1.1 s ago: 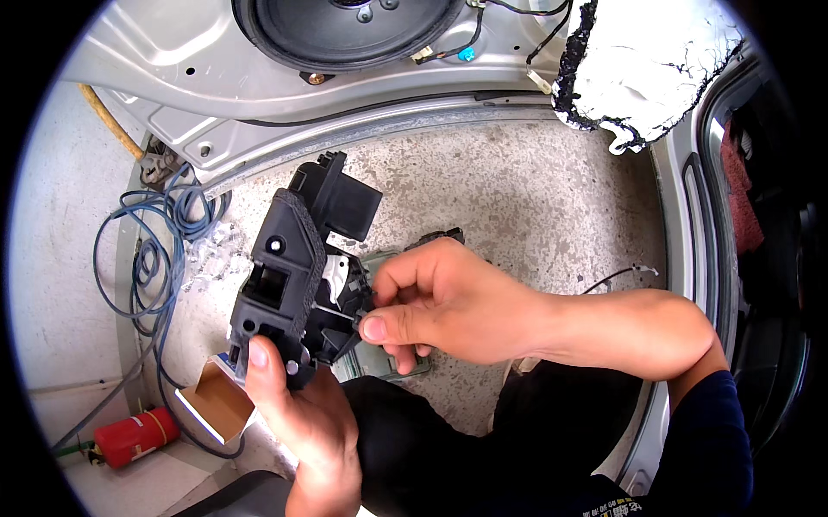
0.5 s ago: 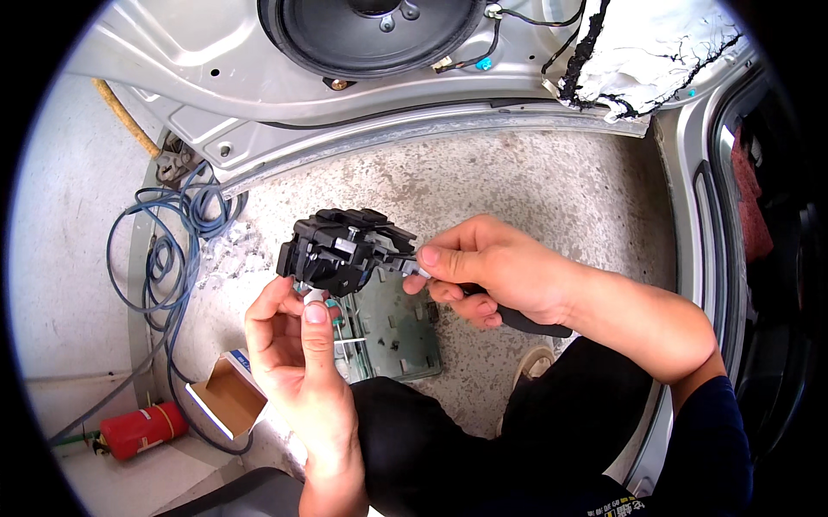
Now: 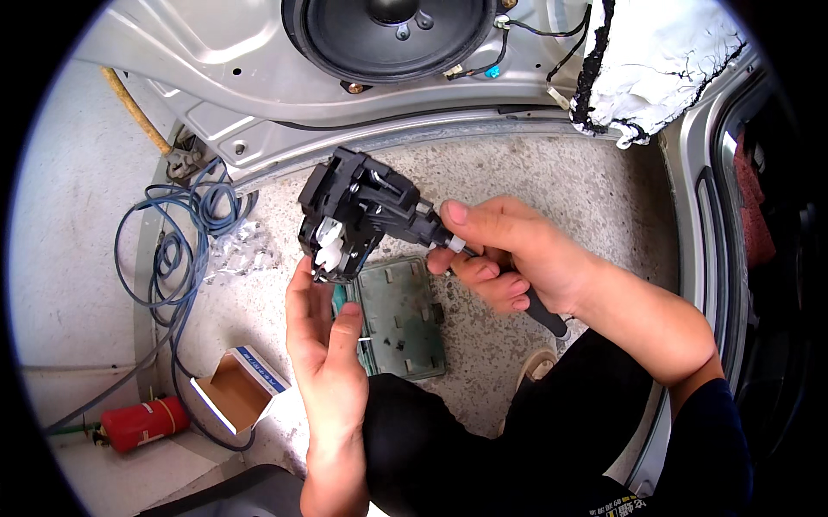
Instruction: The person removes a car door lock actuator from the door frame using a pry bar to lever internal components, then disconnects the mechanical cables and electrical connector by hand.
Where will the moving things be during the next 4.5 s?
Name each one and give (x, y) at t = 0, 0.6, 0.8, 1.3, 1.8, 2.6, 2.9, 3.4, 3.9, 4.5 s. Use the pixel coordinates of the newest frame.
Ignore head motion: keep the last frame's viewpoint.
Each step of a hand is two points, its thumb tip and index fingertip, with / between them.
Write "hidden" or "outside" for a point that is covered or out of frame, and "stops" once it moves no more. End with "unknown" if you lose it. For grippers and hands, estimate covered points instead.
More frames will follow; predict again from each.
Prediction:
black door lock actuator with cable and rod: (356, 213) (432, 271) (440, 329) (431, 324) (408, 308) (408, 299) (414, 303) (424, 314) (422, 282) (550, 155)
left hand: (350, 309)/(311, 259) (378, 313)/(382, 308) (393, 338)/(395, 334) (380, 337)/(382, 334) (408, 336)/(389, 313) (383, 310)/(379, 305) (387, 312)/(383, 305) (366, 298)/(382, 316) (364, 155)/(372, 201) outside/(410, 6)
right hand: (446, 199)/(443, 274) (458, 260)/(481, 291) (467, 314)/(475, 329) (460, 328)/(464, 339) (454, 316)/(459, 324) (455, 311)/(457, 319) (459, 313)/(459, 321) (470, 304)/(467, 295) (454, 300)/(417, 258) (593, 251)/(582, 238)

